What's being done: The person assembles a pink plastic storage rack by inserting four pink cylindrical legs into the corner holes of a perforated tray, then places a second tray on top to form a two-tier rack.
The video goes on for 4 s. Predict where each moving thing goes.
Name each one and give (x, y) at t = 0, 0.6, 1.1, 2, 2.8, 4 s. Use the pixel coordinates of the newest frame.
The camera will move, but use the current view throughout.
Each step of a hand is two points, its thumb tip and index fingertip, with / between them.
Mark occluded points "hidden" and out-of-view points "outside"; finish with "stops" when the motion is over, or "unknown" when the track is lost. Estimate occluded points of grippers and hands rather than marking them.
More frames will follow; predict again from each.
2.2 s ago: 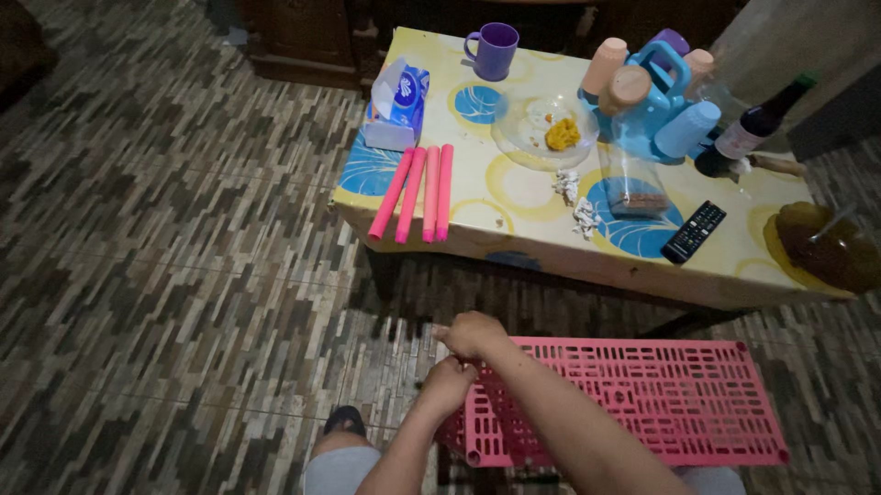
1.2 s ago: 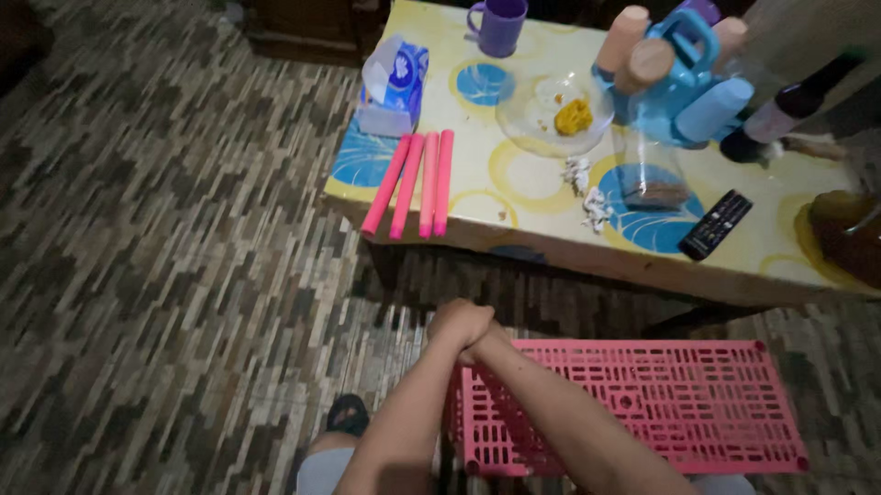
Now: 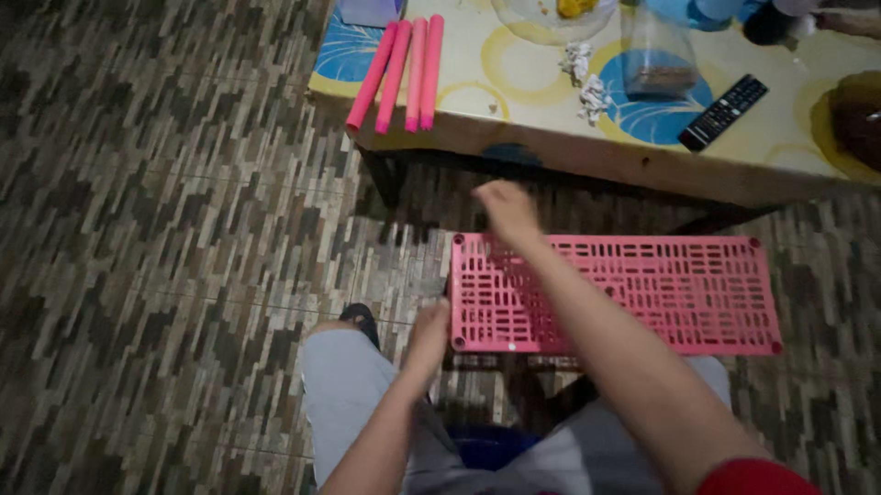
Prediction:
pink perforated plastic rack: (610, 292) (601, 280) (569, 281) (518, 263) (524, 254) (524, 257)
left hand: (444, 298)/(449, 303) (461, 314)/(457, 314) (420, 308)/(420, 310) (380, 249)/(366, 272) (381, 235)/(371, 242) (524, 345)/(523, 335)
right hand: (482, 192)/(481, 194) (724, 317)/(730, 324) (704, 321)/(702, 323) (653, 261)/(646, 298) (653, 265)/(666, 282) outside

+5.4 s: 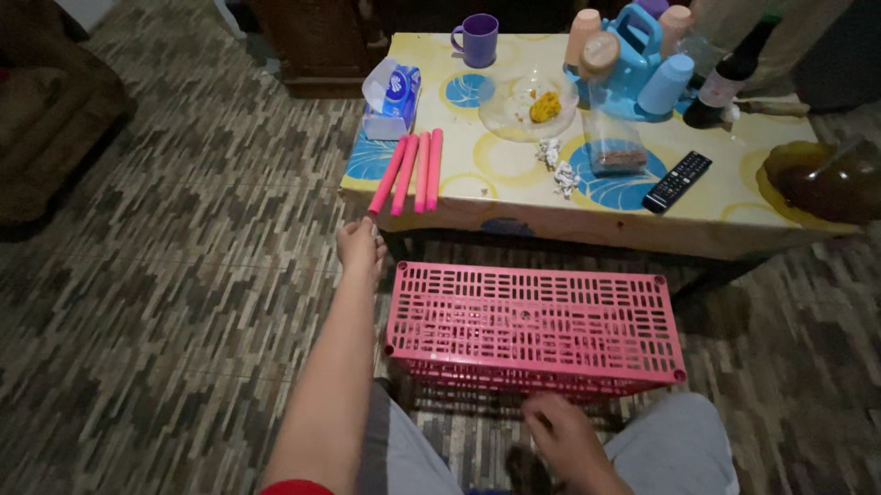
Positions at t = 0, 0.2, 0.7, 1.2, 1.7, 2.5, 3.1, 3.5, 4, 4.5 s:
pink perforated plastic rack: (527, 315) (527, 315) (527, 315) (527, 315) (527, 315) (525, 325) (521, 324) (525, 324) (529, 336) (535, 333)
pink plastic tube leg: (387, 176) (389, 179) (379, 178) (516, 334) (458, 362) (391, 347) (373, 350) (378, 359) hidden hidden
left hand: (366, 218)/(363, 220) (368, 208)/(374, 216) (366, 220)/(370, 220) (494, 409)/(505, 403) (397, 384)/(402, 380) (398, 361)/(393, 346) (402, 355)/(395, 345) (403, 353)/(395, 351) (415, 344)/(404, 328) (380, 331)/(388, 334)
right hand: (531, 420)/(531, 411) (567, 449)/(566, 443) (577, 444)/(577, 437) (501, 404)/(507, 378) (488, 397)/(487, 368) (402, 341)/(408, 336) (383, 340)/(385, 336) (381, 352)/(381, 337) (370, 368)/(375, 359) (370, 382)/(376, 377)

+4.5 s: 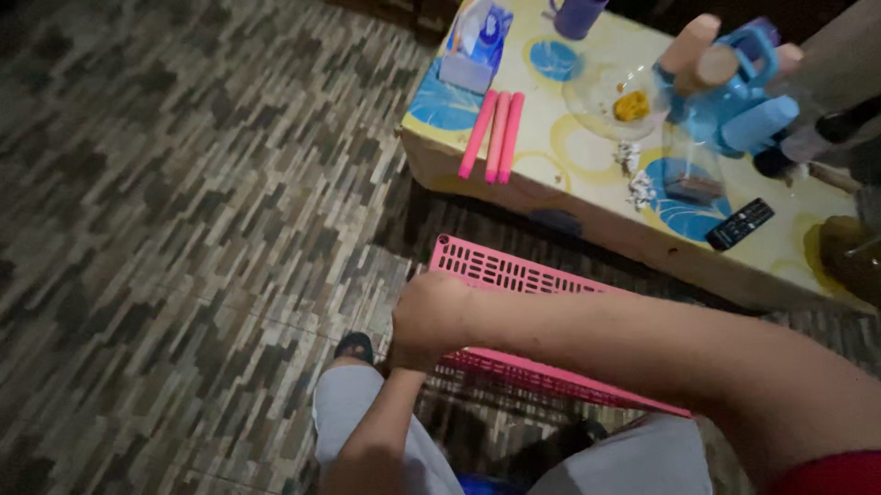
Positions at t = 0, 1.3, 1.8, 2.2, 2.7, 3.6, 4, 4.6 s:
pink plastic tube leg: (478, 133) (478, 133) (478, 133) (478, 133) (478, 133) (472, 150) (429, 217) (493, 193)
left hand: (429, 283)/(432, 288) (441, 301)/(431, 289) (430, 310)/(433, 311) (423, 312)/(429, 305) (458, 301)/(450, 310) (426, 240)/(435, 230) (450, 252)/(452, 244) (430, 212)/(437, 204)
right hand: (416, 337)/(420, 332) (397, 304)/(419, 326) (400, 284)/(410, 308) (408, 286)/(420, 312) (488, 187)/(481, 199) (476, 204)/(470, 214) (456, 267)/(460, 265) (505, 138)/(502, 166)

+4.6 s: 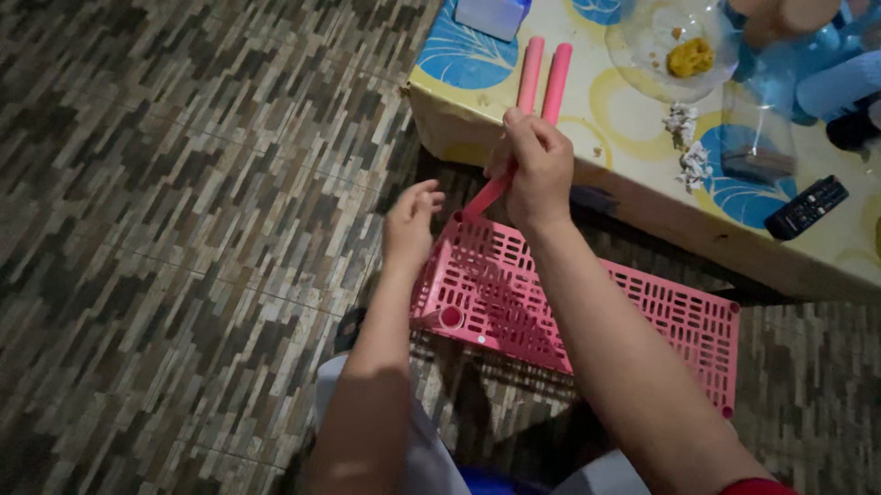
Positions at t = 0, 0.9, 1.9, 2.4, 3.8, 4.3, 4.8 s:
pink plastic tube leg: (496, 186) (476, 205) (484, 167) (484, 178) (514, 238) stops
pale pink plastic tube leg: (529, 83) (529, 83) (529, 83) (529, 83) (539, 92) (586, 285) (577, 413)
pink plastic tube leg: (555, 88) (555, 88) (555, 88) (555, 88) (555, 88) (589, 269) (579, 393)
left hand: (425, 193)/(434, 183) (480, 225)/(477, 212) (485, 202)/(477, 192) (481, 201)/(479, 193) (430, 205)/(431, 175) (585, 330)/(576, 298) (578, 407)/(582, 406)
right hand: (513, 115)/(508, 149) (462, 154)/(468, 186) (449, 160)/(465, 188) (444, 182)/(471, 199) (537, 130)/(522, 137) (575, 344)/(563, 345) (564, 438)/(561, 424)

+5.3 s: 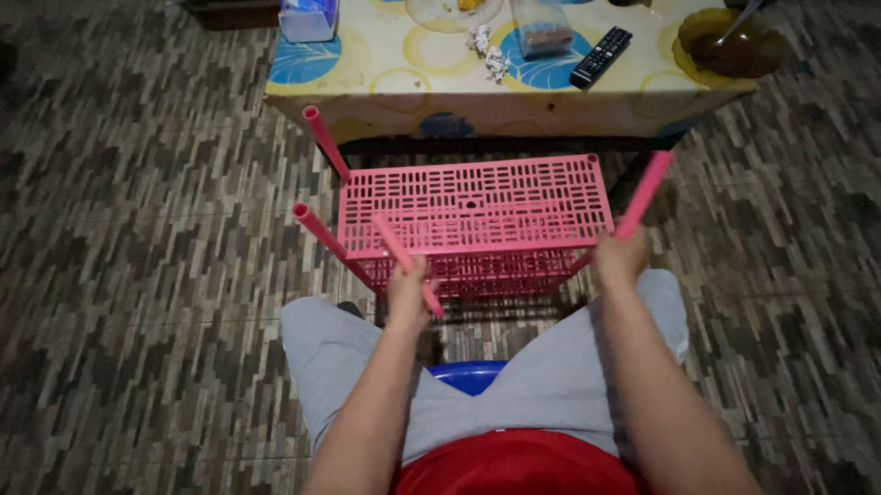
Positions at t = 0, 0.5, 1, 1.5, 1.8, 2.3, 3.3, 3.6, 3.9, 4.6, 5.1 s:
pink perforated plastic rack: (471, 205) (461, 209) (430, 203) stops
pale pink plastic tube leg: (406, 264) (373, 260) (344, 259) (413, 237) (409, 211) (408, 211) (425, 204) (404, 201) (401, 202) (411, 200) (415, 200)
pink plastic tube leg: (637, 206) (618, 222) (576, 217) (622, 194) (590, 203) (591, 192) (574, 204) stops
left hand: (421, 258)/(421, 259) (384, 254)/(385, 255) (357, 253)/(358, 251) (427, 242)/(427, 240) (417, 225)/(410, 217) (415, 219)/(401, 209) (424, 220)/(410, 209) (413, 218)/(396, 210) (414, 219)/(389, 211) (417, 221)/(394, 216) (423, 222)/(398, 215)
right hand: (604, 231)/(617, 225) (591, 240)/(597, 232) (556, 235)/(560, 232) (597, 201)/(612, 190) (602, 161)/(611, 165) (600, 145)/(605, 166) (569, 177)/(578, 193) stops

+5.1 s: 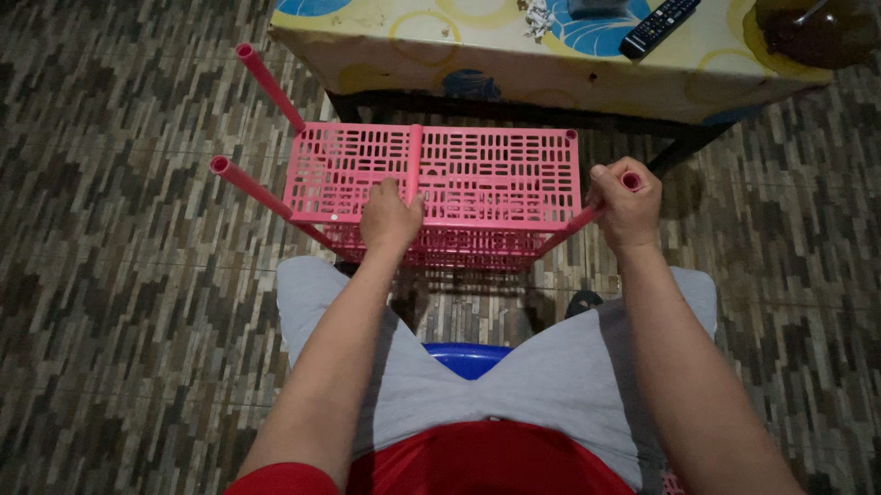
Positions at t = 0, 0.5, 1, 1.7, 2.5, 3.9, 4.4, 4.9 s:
pale pink plastic tube leg: (413, 173) (414, 178) (414, 178) (414, 178) (414, 178) (410, 184) (472, 188) (686, 104)
pink plastic tube leg: (600, 205) (602, 209) (616, 193) (629, 171) hidden (619, 217) stops
left hand: (421, 199)/(394, 188) (469, 196)/(450, 168) (607, 228)/(601, 209) (611, 245)/(614, 234) (609, 225)/(606, 215) (419, 205)/(398, 200) (466, 220)/(467, 205) (549, 187)/(541, 155)
right hand: (596, 170)/(606, 186) (594, 173)/(603, 188) (592, 180)/(597, 196) (599, 188)/(599, 211) (587, 190)/(599, 210) (658, 167)/(660, 162) (525, 192)/(537, 158) outside/(736, 47)

